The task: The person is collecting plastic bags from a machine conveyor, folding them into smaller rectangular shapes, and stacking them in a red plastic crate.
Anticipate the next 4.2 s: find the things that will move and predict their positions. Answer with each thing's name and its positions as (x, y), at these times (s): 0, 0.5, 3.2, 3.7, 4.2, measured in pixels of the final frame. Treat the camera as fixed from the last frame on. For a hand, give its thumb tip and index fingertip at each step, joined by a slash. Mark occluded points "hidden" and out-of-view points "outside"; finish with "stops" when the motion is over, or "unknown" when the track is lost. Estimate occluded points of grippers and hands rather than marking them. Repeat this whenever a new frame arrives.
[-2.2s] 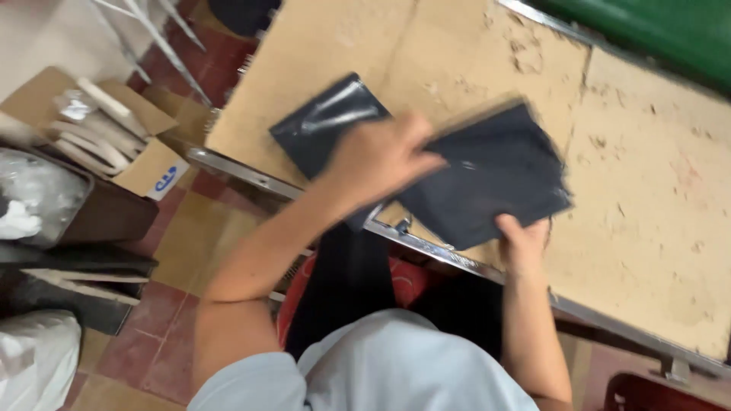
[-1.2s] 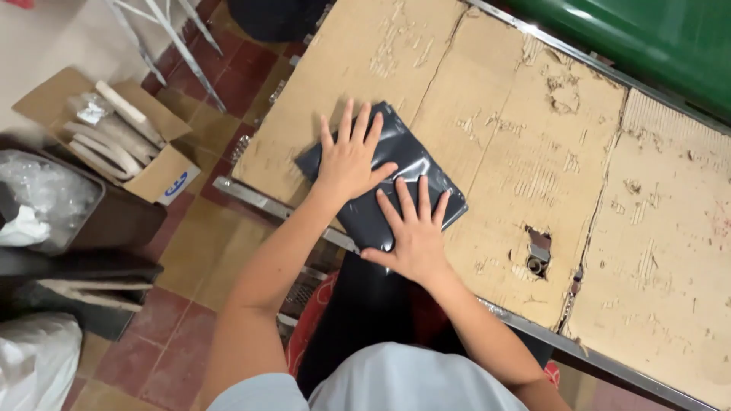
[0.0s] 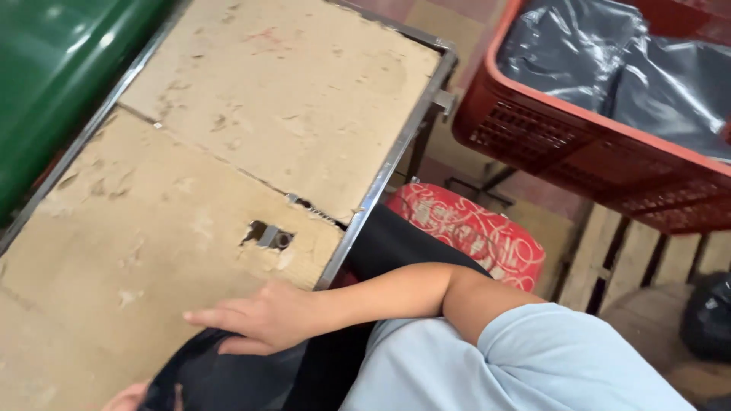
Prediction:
folded black plastic bags: (234, 377) (540, 69) hidden hidden hidden
right hand: (223, 350)/(194, 315) (602, 43)/(607, 34) unknown

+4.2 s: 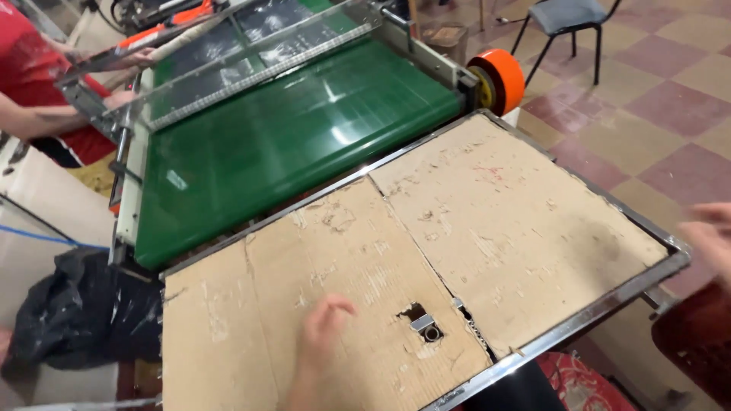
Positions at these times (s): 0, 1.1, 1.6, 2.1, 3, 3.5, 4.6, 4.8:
black plastic bags: (200, 66) (230, 183) (233, 308) outside (240, 327) (246, 331) (279, 355) (278, 356)
black plastic bags: (291, 29) (357, 128) (436, 218) (469, 250) stops
left hand: (338, 309)/(351, 315) (235, 237)/(240, 249) outside outside outside outside (295, 366)/(274, 349) (257, 362)/(254, 347)
right hand: (683, 226)/(692, 211) (393, 158)/(397, 165) (535, 300)/(554, 307) outside (345, 316)/(354, 288) (367, 321)/(364, 298) (303, 263)/(297, 230) (299, 255)/(297, 246)

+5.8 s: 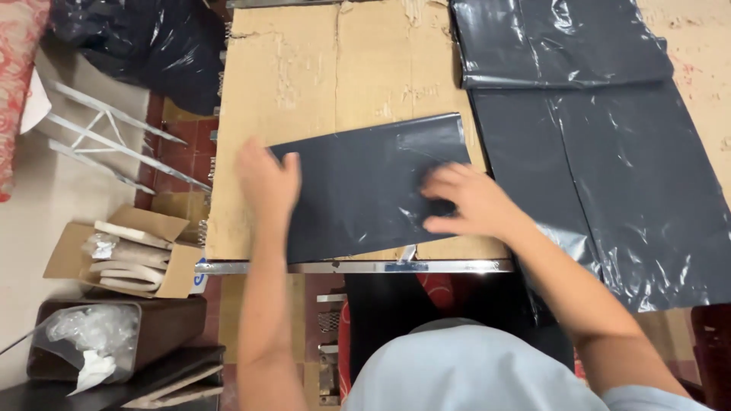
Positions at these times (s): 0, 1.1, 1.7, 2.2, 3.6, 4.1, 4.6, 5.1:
black plastic bags: (368, 188) (371, 213) (335, 188) (345, 189) stops
black plastic bags: (588, 143) (588, 143) (588, 143) (588, 166) (518, 140) (525, 132) (519, 136) (530, 178)
left hand: (296, 156)/(267, 141) (348, 217)/(358, 227) (307, 189)/(284, 176) (512, 271)/(566, 248) (458, 125)/(444, 116) (592, 156)/(587, 115) (592, 149)/(584, 123) (433, 90)/(463, 103)
right hand: (419, 223)/(422, 196) (397, 271)/(385, 259) (465, 313)/(452, 308) (542, 303)/(541, 289) (636, 114)/(648, 112) (633, 79)/(678, 76) (635, 22)/(645, 18) (679, 197)/(675, 192)

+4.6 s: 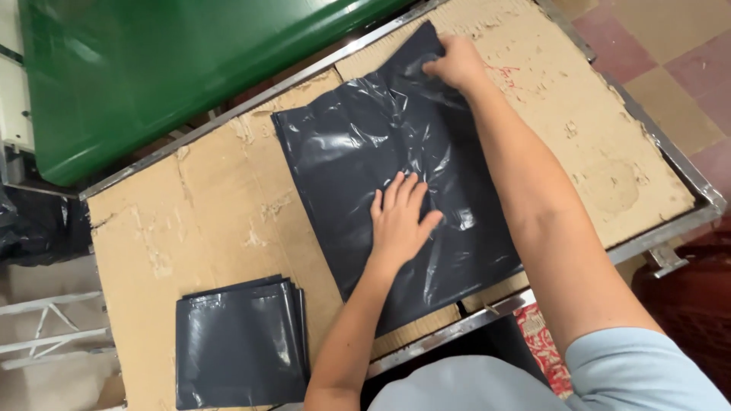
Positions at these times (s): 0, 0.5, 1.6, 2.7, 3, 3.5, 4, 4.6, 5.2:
black plastic bags: (400, 188) (424, 237) (431, 239) (507, 240) (466, 298) (230, 340) (226, 357) (231, 349) (232, 348)
left hand: (437, 212)/(422, 186) (280, 209)/(319, 202) (389, 341)/(386, 332) (450, 220)/(430, 210) (404, 351)/(374, 350) (152, 367)/(144, 373) (169, 372)/(153, 376) (211, 347)/(185, 324) (188, 325)/(174, 325)
right hand: (426, 71)/(433, 63) (527, 235)/(523, 228) (439, 319)/(422, 277) (544, 279)/(539, 278) (497, 306)/(505, 281) (273, 327)/(262, 303) (265, 349)/(253, 315) outside/(213, 370) (232, 402)/(223, 344)

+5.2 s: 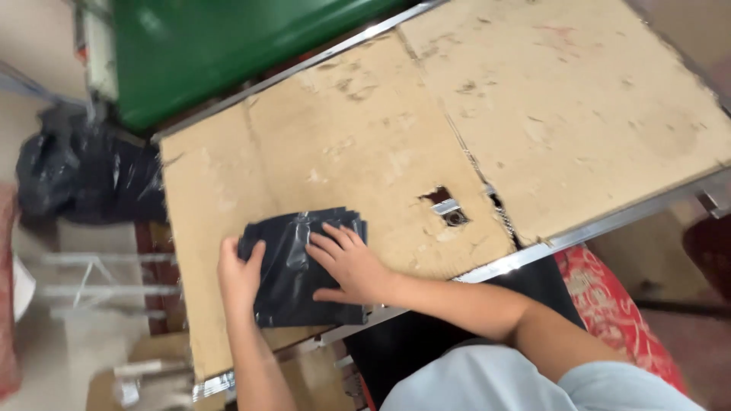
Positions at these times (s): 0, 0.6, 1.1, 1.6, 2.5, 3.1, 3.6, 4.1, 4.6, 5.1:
black plastic bags: (303, 268) (552, 221) outside outside outside hidden hidden hidden hidden hidden
right hand: (313, 301)/(306, 249) (671, 239)/(655, 198) outside outside outside (452, 160)/(454, 141) (446, 157)/(440, 144) (442, 149)/(441, 140) (431, 14)/(419, 30) outside/(421, 2)

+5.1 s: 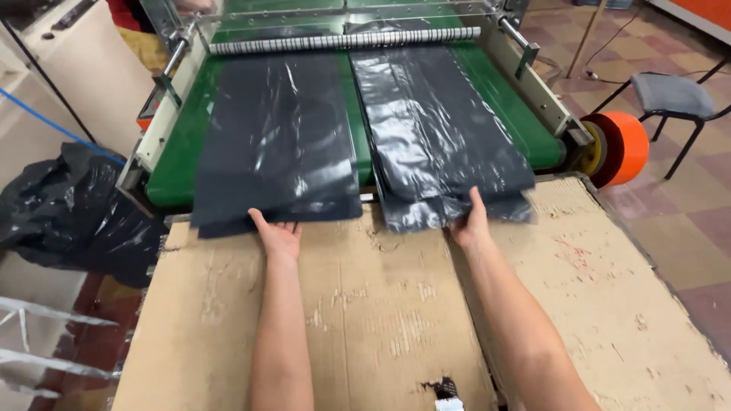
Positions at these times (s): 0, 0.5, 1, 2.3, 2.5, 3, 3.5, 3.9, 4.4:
black plastic bags: (280, 137) (241, 350) outside outside outside hidden outside (269, 401) (271, 384)
black plastic bags: (434, 131) (490, 273) (511, 295) stops
left hand: (254, 206)/(276, 212) (232, 380)/(228, 365) outside outside outside outside outside (313, 393)/(294, 352) (277, 347)/(273, 321)
right hand: (474, 185)/(458, 194) outside outside outside outside outside (356, 300)/(366, 267) (356, 276)/(364, 241) (326, 253)/(328, 234)

